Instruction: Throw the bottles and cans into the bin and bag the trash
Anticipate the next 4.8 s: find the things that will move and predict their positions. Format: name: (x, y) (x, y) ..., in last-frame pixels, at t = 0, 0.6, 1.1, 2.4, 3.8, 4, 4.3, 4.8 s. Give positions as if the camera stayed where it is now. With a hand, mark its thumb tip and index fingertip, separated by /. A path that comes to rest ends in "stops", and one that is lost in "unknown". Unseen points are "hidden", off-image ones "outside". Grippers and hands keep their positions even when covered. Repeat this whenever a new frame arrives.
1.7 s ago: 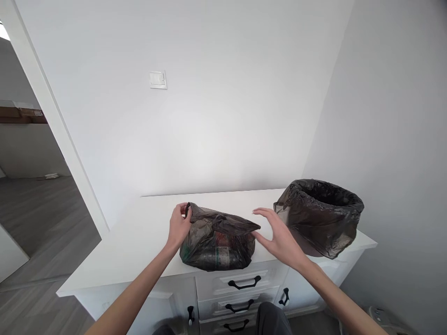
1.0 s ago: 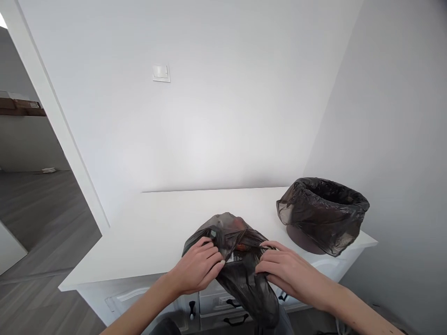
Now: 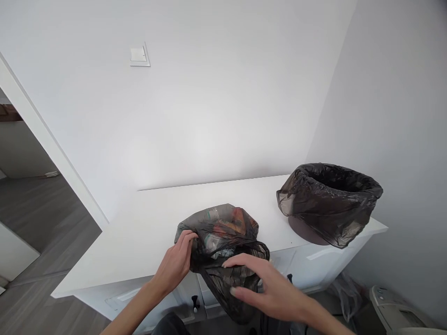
loose black plastic bag: (223, 251) (226, 254) (230, 264) (230, 264) (224, 264) (223, 261) (220, 259) (219, 260)
clear bottle with teal cap: hidden (203, 242) (191, 241) (129, 215) (130, 209) stops
clear bottle with teal cap: hidden hidden hidden (196, 233) (94, 247) (105, 234) (117, 220) (121, 220)
orange soda can: hidden hidden hidden hidden (235, 248) (233, 243) (233, 241) (233, 239)
left hand: (191, 247)/(199, 241) (181, 231)/(185, 229) (194, 229)/(198, 223) (141, 207)/(133, 206) (117, 247)/(98, 242) (126, 236)/(106, 234) (137, 221)/(117, 220) (137, 227)/(106, 221)
right hand: (235, 296)/(225, 268) (220, 254)/(210, 228) (204, 265)/(207, 225) (207, 239)/(193, 234) (255, 259)/(230, 246) (253, 251)/(237, 247) (241, 245)/(236, 240) (242, 248)/(236, 241)

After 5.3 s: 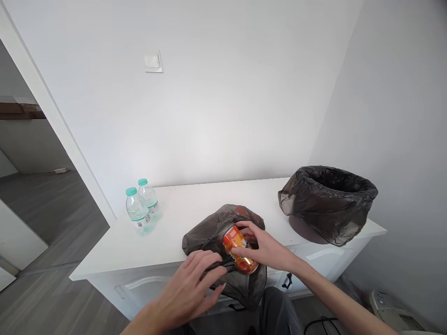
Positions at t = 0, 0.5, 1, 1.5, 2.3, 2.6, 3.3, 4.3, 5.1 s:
loose black plastic bag: (220, 240) (220, 240) (218, 242) (233, 249) (230, 260) (230, 260) (230, 260) (245, 226) (245, 227)
orange soda can: (240, 249) (230, 270) (168, 253) (126, 242) (146, 234) stops
orange soda can: (242, 212) (242, 212) (242, 212) (244, 218) (245, 237) (250, 243) (248, 241) (176, 220) (161, 214)
left hand: (217, 278)/(226, 269) (212, 266)/(229, 249) unknown
right hand: (235, 252)/(234, 228) (227, 240)/(219, 258) (232, 250)/(224, 236) (246, 221)/(241, 209) (235, 237)/(235, 220) (240, 237)/(239, 226) (249, 222)/(238, 229) (251, 220)/(253, 214) (251, 220)/(252, 214)

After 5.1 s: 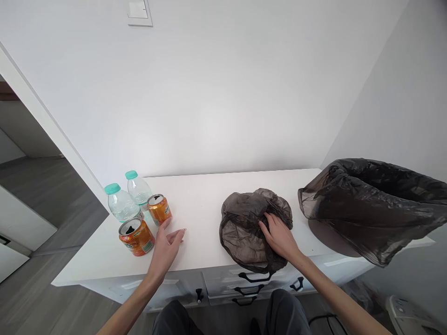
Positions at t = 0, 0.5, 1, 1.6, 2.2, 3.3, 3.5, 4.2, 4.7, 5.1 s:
loose black plastic bag: (253, 228) (253, 229) (250, 236) (249, 259) (232, 266) (234, 238) (233, 239) (233, 240) (223, 223) (232, 233)
left hand: (184, 228)/(173, 220) (183, 227)/(175, 217) (160, 251)/(157, 248) (230, 253)/(229, 229) (182, 237)/(188, 237) (232, 244)/(246, 227) (233, 243)/(234, 225) (193, 267)/(215, 255) (249, 236)/(253, 216) (219, 232)/(223, 218)
right hand: (261, 223)/(262, 214) (261, 223)/(262, 215) (258, 231)/(257, 219) (277, 230)/(284, 212) (288, 272)/(280, 266) (266, 203)/(266, 191) (263, 220)/(256, 208) (289, 250)/(277, 244) (274, 227)/(273, 225) (279, 251)/(286, 251)

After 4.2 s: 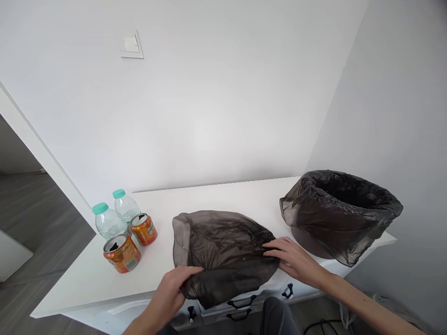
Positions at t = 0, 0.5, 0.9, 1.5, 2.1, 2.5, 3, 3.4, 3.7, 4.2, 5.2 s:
loose black plastic bag: (223, 253) (223, 236) (226, 247) (180, 284) (167, 295) (157, 298) (152, 271) (161, 270) (152, 293) (210, 253) (260, 196)
left hand: (183, 284)/(205, 270) (235, 249)/(239, 229) (209, 247)/(212, 233) (216, 298)/(218, 301) (212, 295)/(216, 270) (182, 264)/(186, 264) (206, 267)/(212, 251) (199, 267)/(204, 247) (189, 266)/(196, 247) (179, 257)/(184, 246) (189, 254)/(187, 244)
right hand: (275, 260)/(263, 255) (260, 238)/(259, 236) (264, 262)/(270, 261) (206, 229)/(208, 235) (230, 286)/(215, 247) (220, 246)/(218, 249) (204, 253)/(199, 239) (211, 254)/(208, 239) (202, 268)/(201, 247) (235, 234)/(235, 224) (262, 203)/(268, 200)

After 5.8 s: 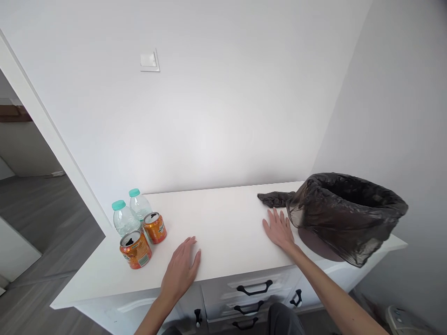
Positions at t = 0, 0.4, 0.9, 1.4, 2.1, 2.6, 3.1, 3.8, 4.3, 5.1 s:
small bin with black liner: (345, 218) (345, 218) (345, 218) (339, 218) (236, 215) (230, 217) stops
clear bottle with teal cap: (126, 220) (126, 220) (126, 220) (126, 220) (126, 220) (126, 220) (126, 220) (19, 173) (226, 185) (216, 203)
left hand: (199, 253)/(197, 242) (198, 256)/(198, 243) (197, 256)/(198, 243) (197, 256)/(198, 244) (196, 257)/(198, 246) (197, 265)/(199, 251) (123, 220)/(115, 209) outside (233, 174)/(224, 163) (150, 180)/(148, 176)
right hand: (265, 221)/(270, 211) (265, 233)/(269, 222) (277, 240)/(271, 224) (342, 208)/(342, 202) (244, 213)/(245, 214) (282, 222)/(278, 220) (276, 234)/(273, 234) stops

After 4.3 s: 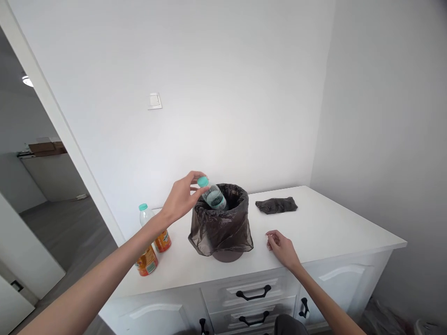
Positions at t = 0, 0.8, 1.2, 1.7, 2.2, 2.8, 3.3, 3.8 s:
clear bottle with teal cap: (147, 219) (147, 219) (146, 221) (135, 178) (223, 202) hidden hidden hidden
clear bottle with teal cap: (212, 195) (208, 211) (208, 211) (208, 211) hidden hidden hidden hidden
orange soda can: (163, 241) (163, 241) (163, 241) (163, 241) (163, 241) (162, 239) (162, 188) (220, 206)
left hand: (211, 186)/(206, 178) (155, 195)/(154, 192) (147, 211)/(147, 206) (138, 171)/(129, 156) (225, 201)/(226, 192) (167, 237)/(165, 227) (168, 188)/(158, 178) (199, 191)/(191, 178)

